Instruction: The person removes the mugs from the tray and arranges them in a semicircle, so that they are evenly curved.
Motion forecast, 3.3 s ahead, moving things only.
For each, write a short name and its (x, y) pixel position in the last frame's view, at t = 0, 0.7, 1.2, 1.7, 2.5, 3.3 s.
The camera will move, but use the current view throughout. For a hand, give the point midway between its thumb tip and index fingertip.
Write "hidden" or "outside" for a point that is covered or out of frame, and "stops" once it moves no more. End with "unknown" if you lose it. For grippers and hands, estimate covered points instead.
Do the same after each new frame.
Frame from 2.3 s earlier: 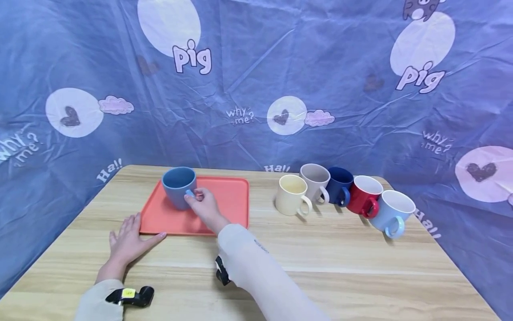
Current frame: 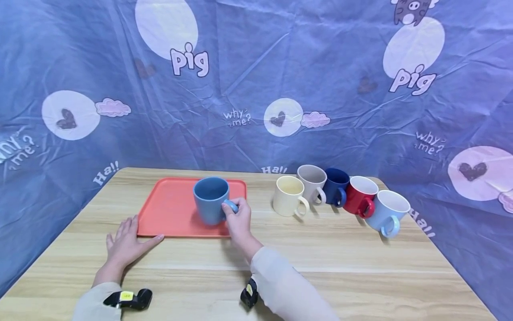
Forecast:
slate blue mug: (212, 200) (233, 195) (251, 198) (262, 204) (271, 211) (276, 211)
right hand: (229, 205) (252, 201) (270, 205) (282, 211) (292, 218) (297, 219)

